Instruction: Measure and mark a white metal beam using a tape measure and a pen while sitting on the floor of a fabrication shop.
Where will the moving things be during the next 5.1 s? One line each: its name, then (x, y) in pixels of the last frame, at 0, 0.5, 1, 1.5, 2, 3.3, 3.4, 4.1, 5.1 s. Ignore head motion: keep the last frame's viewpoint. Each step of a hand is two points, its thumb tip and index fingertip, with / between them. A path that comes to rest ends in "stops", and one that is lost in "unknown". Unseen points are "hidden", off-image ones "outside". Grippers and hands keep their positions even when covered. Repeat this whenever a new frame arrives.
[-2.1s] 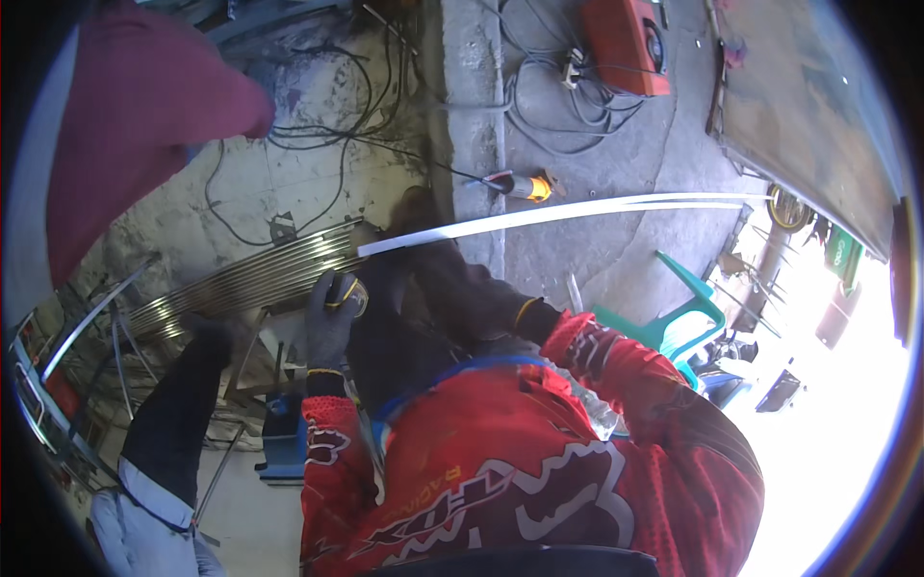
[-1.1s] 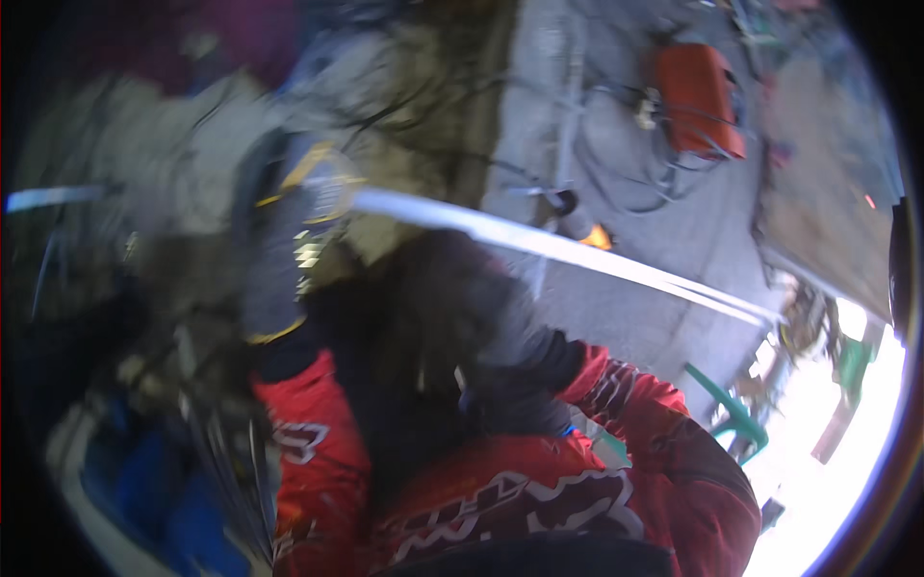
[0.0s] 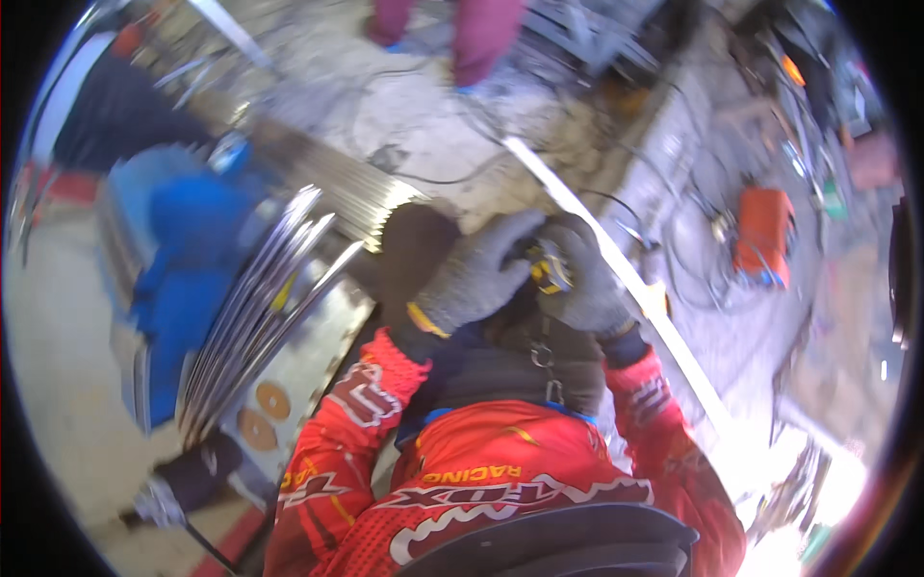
yellow and black tape measure: (549, 268) (563, 276) (660, 280) (663, 304) (659, 299) (656, 307) (654, 305) (660, 298) (660, 298)
left hand: (529, 259)/(538, 216) (477, 200)/(477, 135) (482, 112)/(482, 100) (494, 139)/(494, 130) (485, 136)/(487, 129) (475, 155)/(473, 137) (474, 156)/(473, 138) (481, 168)/(484, 140) (487, 172)/(487, 140)
right hand: (548, 284)/(548, 232) (546, 300)/(565, 251) (649, 301)/(651, 270) (655, 321)/(657, 295) stops

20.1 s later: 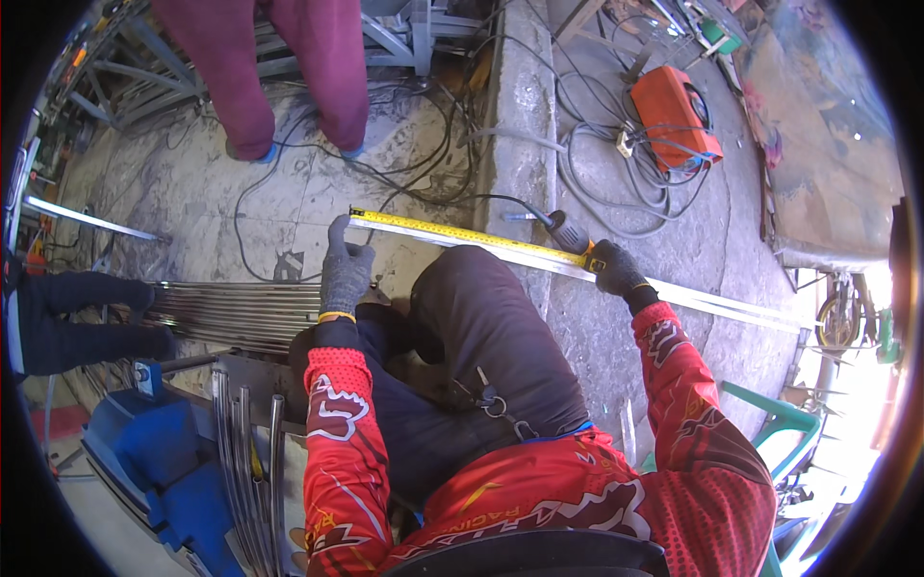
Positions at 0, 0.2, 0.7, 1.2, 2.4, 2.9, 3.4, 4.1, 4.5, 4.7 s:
right hand: (599, 275)/(594, 256) (598, 274)/(594, 255) (598, 275)/(594, 255) (599, 275)/(595, 256) (602, 278)/(593, 255) (604, 274)/(594, 257) (599, 281)/(593, 256) (600, 284)/(594, 254) (581, 260)/(592, 255) (581, 261)/(593, 254)

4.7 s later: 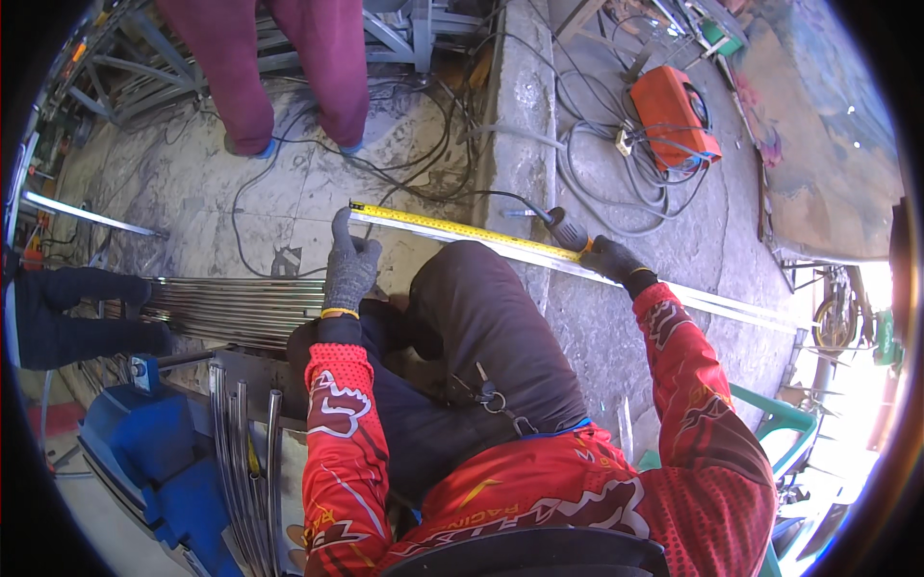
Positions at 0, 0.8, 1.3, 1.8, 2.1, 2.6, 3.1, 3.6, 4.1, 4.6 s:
yellow and black tape measure: (593, 257) (594, 259) (595, 258) (594, 261) (593, 263) (589, 260) (577, 260) (545, 240) (471, 256) (568, 238)
left hand: (372, 243)/(344, 209) (371, 244)/(346, 210) (376, 239)/(350, 205) (373, 234)/(344, 207) (365, 225)/(345, 203) (363, 223)/(346, 203) (366, 229)/(359, 211) (410, 240)/(403, 212) (458, 266)/(453, 228) (342, 203)/(332, 180)
right hand: (581, 259)/(593, 253) (585, 263)/(588, 261) (586, 264)/(589, 260) (583, 262)/(588, 266) (583, 259)/(591, 268) (580, 262)/(589, 261) (570, 263)/(571, 250) (533, 243)/(533, 241) (467, 267)/(474, 248) (561, 238)/(572, 240)

